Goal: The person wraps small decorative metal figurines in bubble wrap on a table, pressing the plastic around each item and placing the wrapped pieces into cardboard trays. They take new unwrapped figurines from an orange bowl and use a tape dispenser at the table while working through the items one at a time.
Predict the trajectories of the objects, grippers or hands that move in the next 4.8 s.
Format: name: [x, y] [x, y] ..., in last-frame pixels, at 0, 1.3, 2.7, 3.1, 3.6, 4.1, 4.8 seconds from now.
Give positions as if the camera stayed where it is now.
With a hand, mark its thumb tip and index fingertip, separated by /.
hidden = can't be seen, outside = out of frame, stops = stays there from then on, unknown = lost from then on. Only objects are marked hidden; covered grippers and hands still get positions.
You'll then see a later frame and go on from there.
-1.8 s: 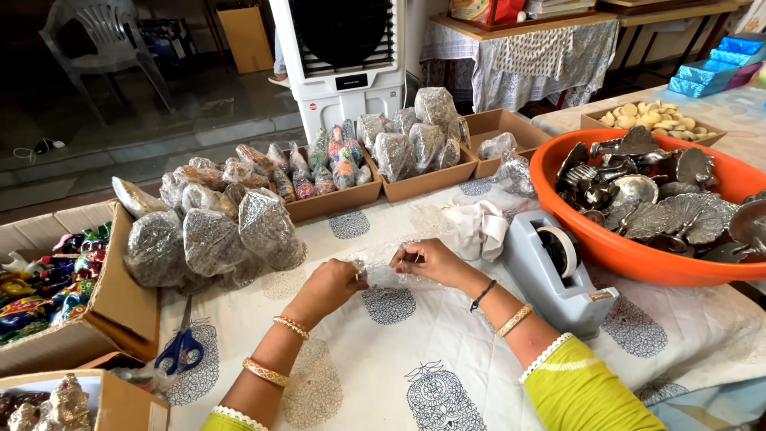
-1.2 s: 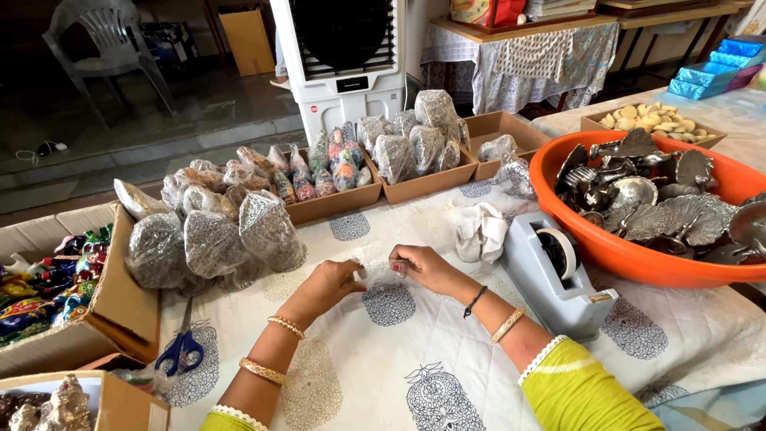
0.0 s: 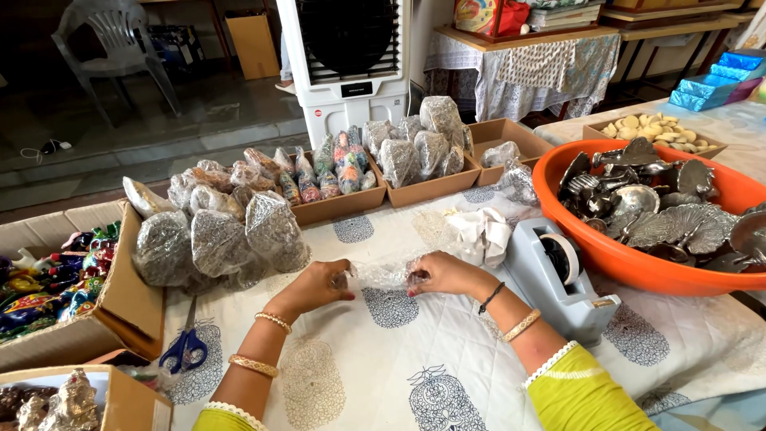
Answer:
clear bubble wrap sheet: [383, 274] [383, 276] [380, 274] [380, 273] [393, 258] [396, 270] [386, 297]
left hand: [355, 295]/[350, 278] [350, 292]/[339, 286] [356, 301]/[336, 247] [358, 288]/[335, 251] [353, 306]/[333, 253] [353, 309]/[333, 254] [368, 260]/[357, 253]
right hand: [411, 296]/[415, 283] [414, 290]/[429, 278] [418, 270]/[419, 270] [420, 281]/[414, 269] [441, 272]/[445, 264] [447, 298]/[447, 292] [397, 321]/[382, 269]

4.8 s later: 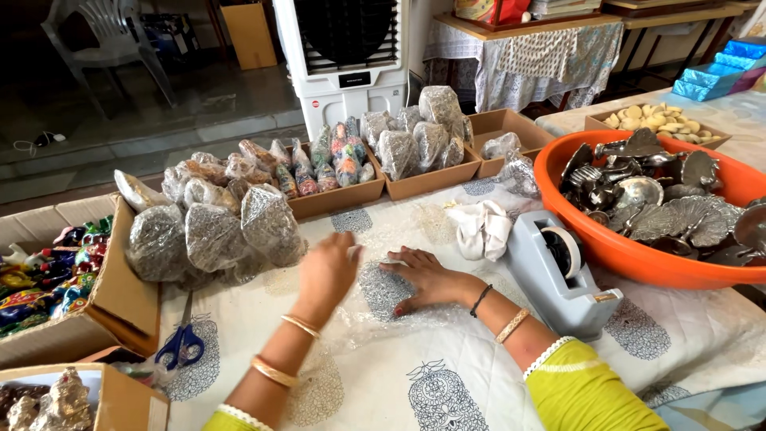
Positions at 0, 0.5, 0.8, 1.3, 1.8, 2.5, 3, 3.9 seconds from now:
left hand: [367, 256]/[356, 249] [392, 296]/[373, 253] [394, 294]/[372, 255] [393, 295]/[375, 258] [385, 290]/[371, 257] [372, 266]/[369, 254] [339, 237]/[356, 239] [384, 287]/[371, 256]
right hand: [396, 318]/[381, 265] [398, 308]/[384, 260] [400, 306]/[387, 259] [400, 305]/[387, 262] [407, 269]/[398, 247] [684, 160]/[697, 147] [667, 198]/[681, 192] [594, 137]/[600, 142]

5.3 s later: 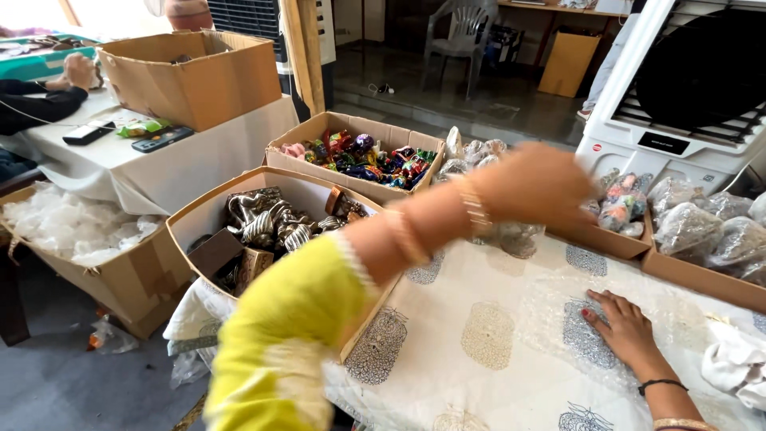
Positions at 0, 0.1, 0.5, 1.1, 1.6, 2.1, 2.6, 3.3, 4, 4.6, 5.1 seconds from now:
copper-coloured metal figurine: hidden hidden hidden [333, 200] [350, 156] [536, 187] [612, 290] [573, 293] [563, 283] [564, 310] [572, 298]
white wiping cloth: [735, 363] [735, 363] [735, 363] [735, 363] [735, 363] [735, 363] [735, 363] [744, 355] [567, 267] [598, 287] [726, 313]
left hand: [598, 224]/[587, 199] [486, 202]/[461, 193] [361, 226]/[357, 224] [332, 181]/[334, 171] [351, 127]/[355, 119] [550, 156]/[571, 151] [617, 261]/[636, 261] [565, 262]/[589, 276] [550, 262]/[574, 271] [580, 281]/[581, 291] [580, 270]/[589, 282]
right hand: [583, 313]/[588, 292] [582, 314]/[589, 292] [579, 314]/[586, 294] [581, 313]/[587, 294] [579, 313]/[586, 292] [600, 298]/[605, 285] [641, 280]/[615, 267] [693, 352]/[715, 340] [552, 302]/[558, 298] [593, 281]/[603, 271] [697, 311]/[726, 305]

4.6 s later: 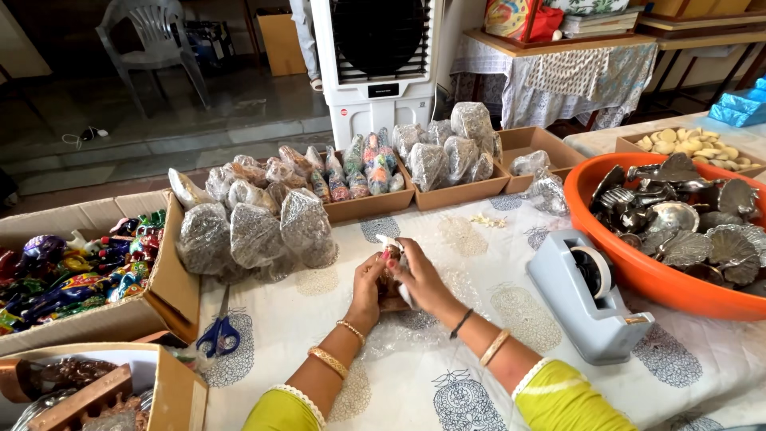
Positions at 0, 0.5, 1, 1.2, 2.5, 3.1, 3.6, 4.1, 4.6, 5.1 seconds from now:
clear bubble wrap sheet: [413, 314] [413, 314] [412, 301] [417, 305] [400, 305] [400, 305] [400, 305] [395, 298] [396, 300] [409, 304]
copper-coloured metal figurine: [390, 285] [389, 273] [389, 268] [388, 269] [409, 251] [401, 278] [402, 276] [403, 273] [397, 280] [399, 279]
white wiping cloth: [396, 263] [479, 221] [501, 240] stops
left hand: [384, 258]/[390, 265] [378, 252]/[390, 255] [368, 246]/[385, 245] [371, 248]/[383, 247] [400, 316]/[385, 267] [394, 310]/[379, 253] [366, 268]/[360, 252] [362, 272]/[347, 251] [360, 261]/[349, 249] [391, 267]/[395, 260]
right hand: [390, 261]/[393, 242] [465, 230]/[477, 214] [416, 306]/[405, 267] [434, 303]/[419, 263] [411, 263]/[409, 245] [412, 294]/[405, 271] [413, 289]/[408, 267] [410, 283]/[406, 271] [408, 287]/[403, 274] [406, 285]/[403, 243]

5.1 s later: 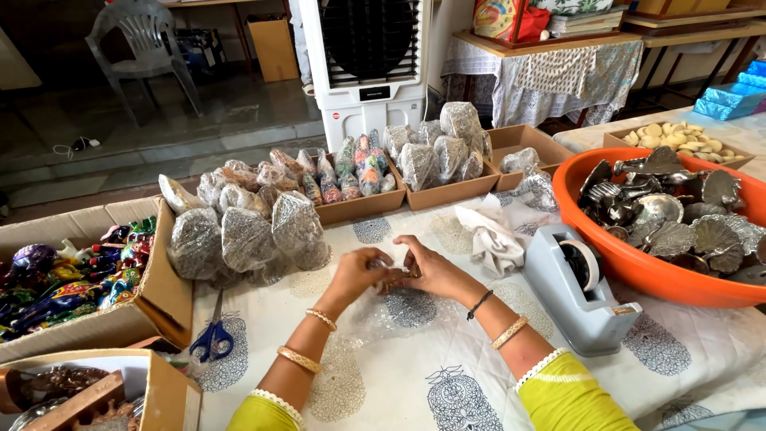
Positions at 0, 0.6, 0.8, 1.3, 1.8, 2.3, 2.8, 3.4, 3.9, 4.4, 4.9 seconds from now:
clear bubble wrap sheet: [401, 304] [402, 302] [404, 298] [413, 296] [413, 298] [405, 297] [402, 299] [412, 298] [411, 295] stops
copper-coloured metal figurine: [393, 280] [400, 280] [405, 280] [406, 279] [405, 282] [401, 285] [396, 282] [406, 287] [407, 286] [408, 293] [412, 292]
left hand: [384, 268]/[388, 261] [393, 285]/[398, 272] [395, 287]/[403, 273] [402, 294]/[405, 274] [398, 290]/[395, 282] [379, 281]/[381, 266] [361, 306]/[379, 288] [395, 283]/[399, 271] [395, 279]/[401, 264] [401, 283]/[400, 272] [408, 284]/[405, 276]
right hand: [399, 286]/[395, 244] [402, 284]/[406, 263] [419, 241]/[430, 229] [413, 248]/[409, 243] [415, 277]/[408, 260] [415, 289]/[408, 282] [408, 292]/[415, 285] [418, 286]/[415, 283] [405, 298]/[406, 270] [415, 273]/[421, 261] [420, 271]/[419, 251]

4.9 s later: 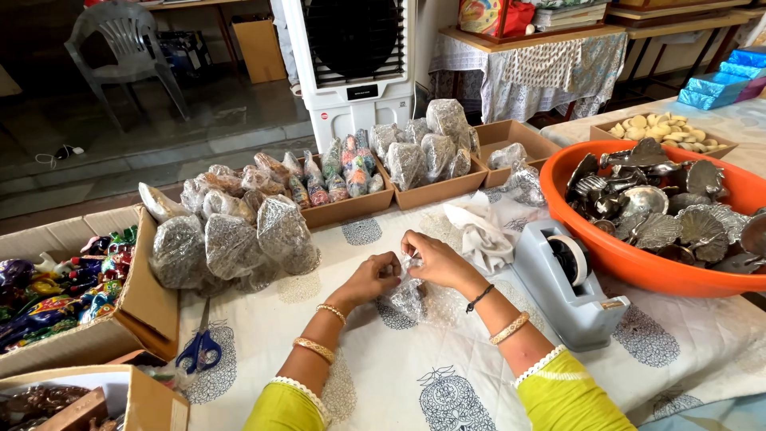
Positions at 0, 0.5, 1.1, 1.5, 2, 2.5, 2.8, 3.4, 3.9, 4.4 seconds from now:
clear bubble wrap sheet: [406, 292] [406, 292] [388, 290] [384, 285] [388, 286] [391, 286] [390, 274] [406, 273] [400, 275] [398, 294]
copper-coloured metal figurine: [403, 292] [403, 292] [388, 291] [383, 288] [387, 289] [389, 290] [389, 279] [401, 278] [396, 281] [396, 300]
left hand: [399, 285]/[396, 276] [410, 283]/[400, 263] [392, 276]/[386, 261] [389, 275]/[386, 254] [386, 270]/[392, 262] [394, 266]/[386, 260] [403, 283]/[392, 260] [401, 272]/[396, 265] [400, 275]/[392, 271] [409, 278]/[396, 274]
right hand: [411, 271]/[409, 250] [409, 275]/[407, 258] [422, 313]/[400, 283] [393, 272]/[398, 263] [398, 272]/[401, 249] [397, 274]/[393, 262] [401, 266]/[406, 260] [432, 269]/[422, 255] [415, 258]/[410, 253] [406, 264]/[405, 261]

